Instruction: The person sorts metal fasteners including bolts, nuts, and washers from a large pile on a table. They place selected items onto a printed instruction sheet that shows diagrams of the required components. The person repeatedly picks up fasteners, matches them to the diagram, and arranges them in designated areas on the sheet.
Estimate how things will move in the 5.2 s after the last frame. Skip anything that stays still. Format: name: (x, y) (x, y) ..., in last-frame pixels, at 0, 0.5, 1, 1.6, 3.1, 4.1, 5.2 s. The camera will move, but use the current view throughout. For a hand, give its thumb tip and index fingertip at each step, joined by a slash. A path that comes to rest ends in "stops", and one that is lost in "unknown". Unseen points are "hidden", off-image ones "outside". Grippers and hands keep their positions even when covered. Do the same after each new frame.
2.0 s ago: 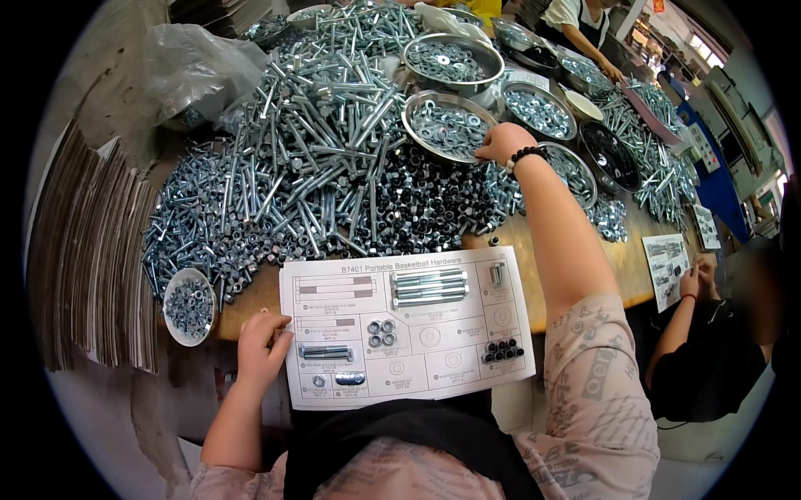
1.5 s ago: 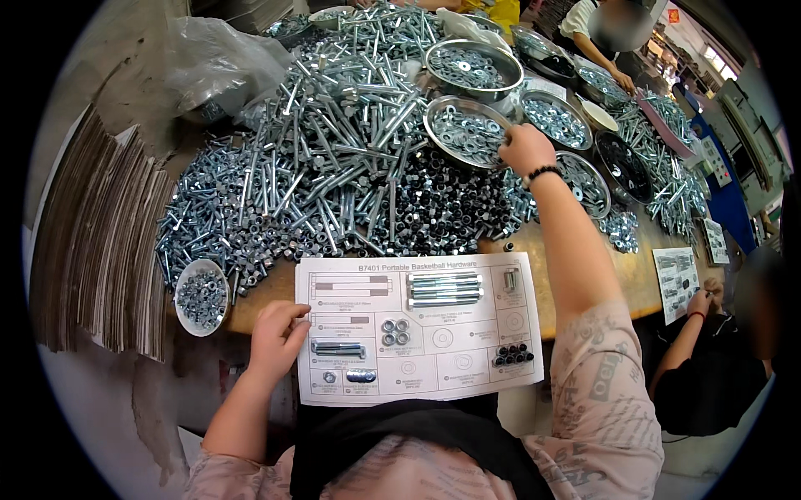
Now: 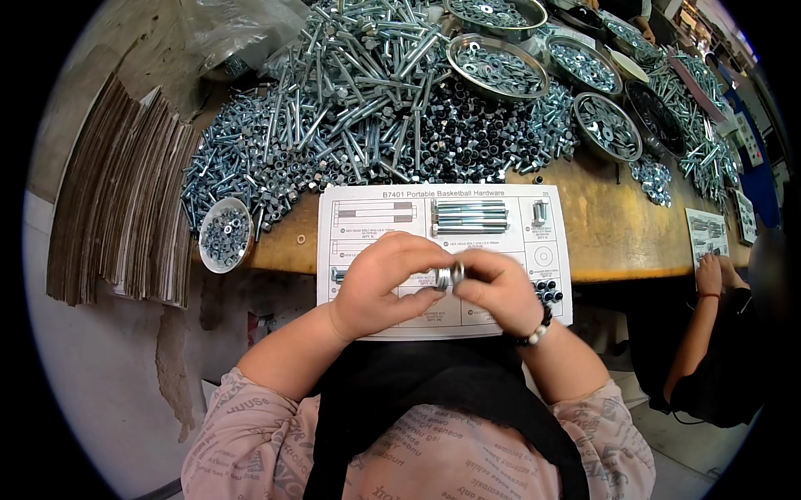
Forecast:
printed instruction sheet: (444, 259) (444, 259) (444, 259) (444, 259) (453, 263) (539, 263) (630, 257)
stack of silver washers: (444, 278) (481, 290) (488, 294) (488, 294) (488, 294) (577, 289) (655, 281)
large flat washer: hidden hidden hidden hidden (542, 249) (616, 252) (676, 258)
left hand: (431, 292)/(448, 259) (473, 298)/(488, 282) (458, 283)/(475, 261) (316, 208)/(317, 189) (317, 209)/(318, 197) (406, 208)/(416, 186) (581, 209)/(573, 187)
right hand: (452, 282)/(443, 259) (534, 109)/(541, 84) (577, 261)/(579, 246) (614, 151)/(617, 140) (536, 258)/(538, 242) (628, 305)/(624, 289) (683, 309)/(674, 295)

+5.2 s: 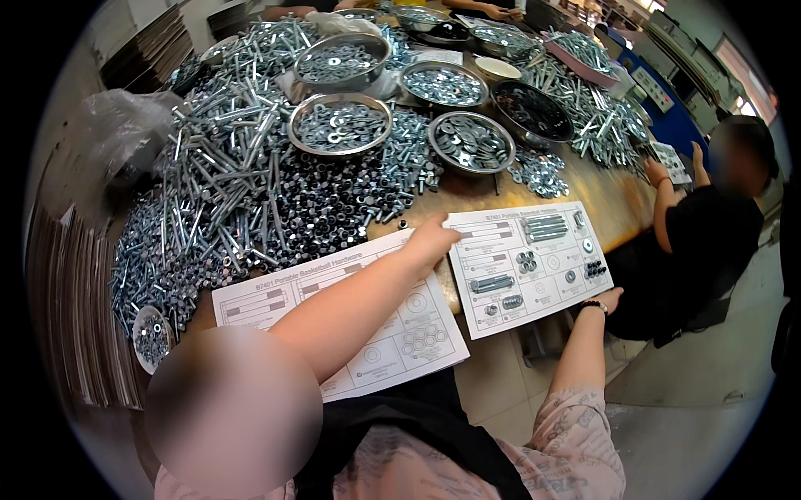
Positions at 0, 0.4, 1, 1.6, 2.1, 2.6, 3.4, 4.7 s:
printed instruction sheet: (528, 266) (617, 221) stops
pair of black lock nuts: hidden hidden hidden hidden (377, 215) (382, 255) (393, 320) (415, 347)
pair of black lock nuts: hidden hidden hidden (388, 201) (400, 205) (432, 322) (431, 326) (437, 338)
left hand: (458, 238)/(449, 217) (351, 288)/(363, 266) (320, 263)/(328, 243) (371, 241)/(372, 242) (368, 232)/(369, 229) (389, 333)/(402, 316) (389, 328)/(392, 315) (391, 323)/(401, 309)
right hand: (618, 284)/(605, 274) (519, 226)/(522, 213) (385, 215)/(383, 195) (394, 206)/(388, 197) (403, 218)/(398, 207) (440, 332)/(434, 317) (437, 336)/(432, 319) (450, 307)/(445, 292)

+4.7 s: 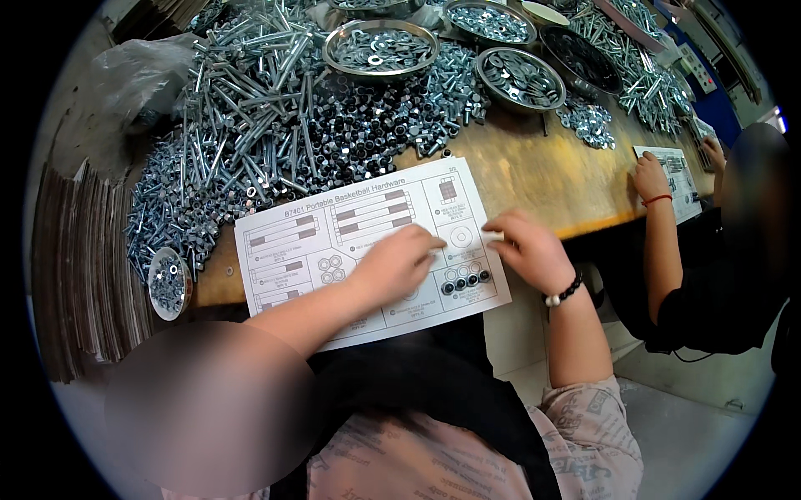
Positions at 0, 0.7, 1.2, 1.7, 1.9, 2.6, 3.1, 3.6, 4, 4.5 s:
pair of black lock nuts: hidden hidden (454, 179) (457, 260) (457, 271) stops
black lock nuts: hidden (456, 143) (487, 226) (476, 258) (477, 266) stops
short silver bolt: hidden hidden hidden (443, 155) (443, 155) (443, 155) (449, 155) (451, 191) stops
short silver bolt: hidden hidden hidden hidden hidden hidden (436, 143) (441, 194) (443, 193) (448, 195)
left hand: (429, 260)/(441, 244) (432, 147)/(433, 144) (450, 187)/(455, 175) (447, 264)/(459, 252) (444, 270)/(460, 262) (392, 183)/(402, 168) (423, 154)/(429, 143) (436, 208)/(437, 191) (451, 208)/(439, 197) (436, 215)/(429, 192)
right hand: (495, 246)/(491, 229) (459, 151)/(460, 145) (483, 238)/(482, 223) (488, 257)/(478, 251) (489, 263)/(478, 258) (469, 151)/(474, 150) (459, 149)/(464, 147) (457, 184)/(459, 180) (459, 183)/(457, 178) (468, 159)/(466, 152)

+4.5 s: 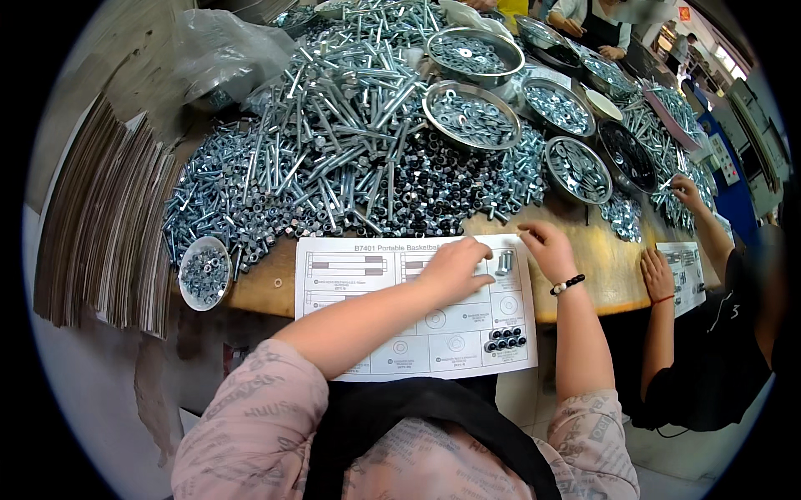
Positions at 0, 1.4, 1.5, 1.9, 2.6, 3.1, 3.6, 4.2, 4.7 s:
bunch of long bolts: hidden (380, 196) (387, 195) (473, 196) (440, 268) (432, 269) (447, 264) (431, 265) (431, 265)
bunch of long bolts: hidden (347, 200) (360, 204) (339, 188) (429, 282) (424, 285) (446, 279) (423, 280) (423, 280)
left hand: (488, 280)/(486, 259) (346, 215)/(332, 208) (360, 216)/(341, 212) (321, 209)/(319, 201) (401, 294)/(415, 255) (406, 296)/(414, 250) (431, 293)/(429, 258) (357, 264)/(349, 233) (287, 238)/(284, 219)
right hand: (523, 236)/(521, 229) (411, 186)/(408, 182) (424, 183)/(421, 180) (489, 223)/(487, 220) (475, 273)/(478, 265) (462, 293)/(446, 275) (506, 239)/(479, 227) (474, 224)/(464, 212) (314, 234)/(314, 231)

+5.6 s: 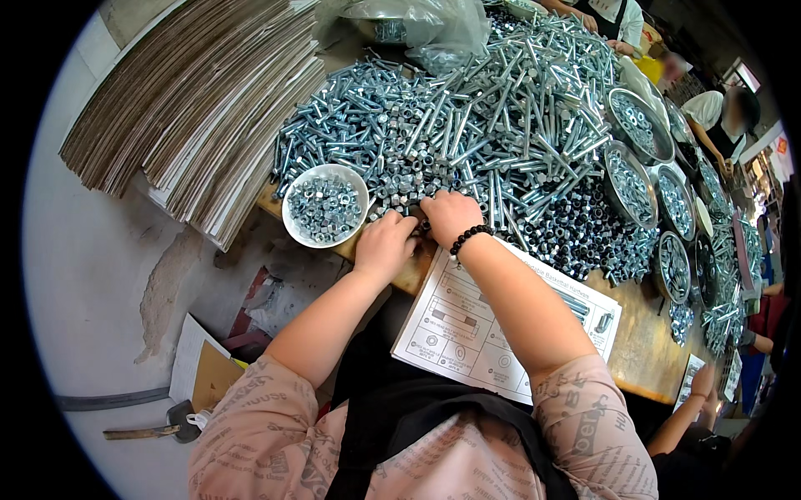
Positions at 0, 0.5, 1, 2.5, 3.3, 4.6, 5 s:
pair of silver hex nuts: hidden (411, 237) (463, 278) (506, 322) stops
pair of silver hex nuts: hidden (425, 212) (527, 328) (515, 331) (521, 326) stops
left hand: (412, 244)/(411, 225) (407, 250)/(409, 227) (464, 286)/(468, 270) (497, 334)/(518, 309) (463, 264)/(465, 240) (340, 151)/(339, 142) (405, 183)/(410, 175)
right hand: (433, 214)/(432, 211) (435, 216)/(429, 210) (525, 335)/(529, 322) (510, 343)/(523, 333) (533, 335)/(540, 315) (508, 347)/(509, 330) (513, 314)/(527, 285)

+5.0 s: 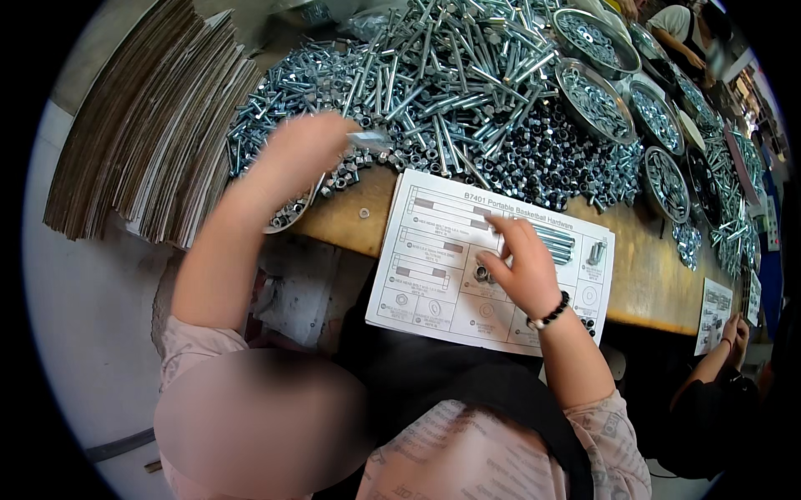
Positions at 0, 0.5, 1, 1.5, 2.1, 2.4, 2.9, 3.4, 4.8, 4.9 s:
medium silver bolt: (364, 135) (423, 275) (425, 278) (420, 277) (420, 277) (420, 277) (420, 277) (420, 277) hidden hidden
medium silver bolt: (367, 141) (390, 217) (428, 266) (422, 269) (422, 269) (422, 269) (422, 269) (422, 269) hidden hidden
small silver nut: hidden hidden hidden hidden hidden (285, 198) (393, 297) (389, 298) hidden hidden
left hand: (337, 150)/(342, 141) (386, 225)/(383, 209) (407, 268)/(409, 252) (364, 241)/(368, 219) (281, 200)/(278, 193) (286, 202)/(289, 185) (394, 308)/(398, 292) (364, 205)/(367, 199) (522, 270)/(540, 188) (531, 273)/(555, 197)
right hand: (480, 258)/(490, 223) (445, 287)/(450, 278) (454, 297)/(461, 283) (465, 293)/(467, 269) (506, 278)/(514, 256) (570, 260)/(577, 242) (581, 266)/(587, 251) (622, 183)/(625, 175) (570, 215)/(541, 217) (568, 225)/(539, 225)

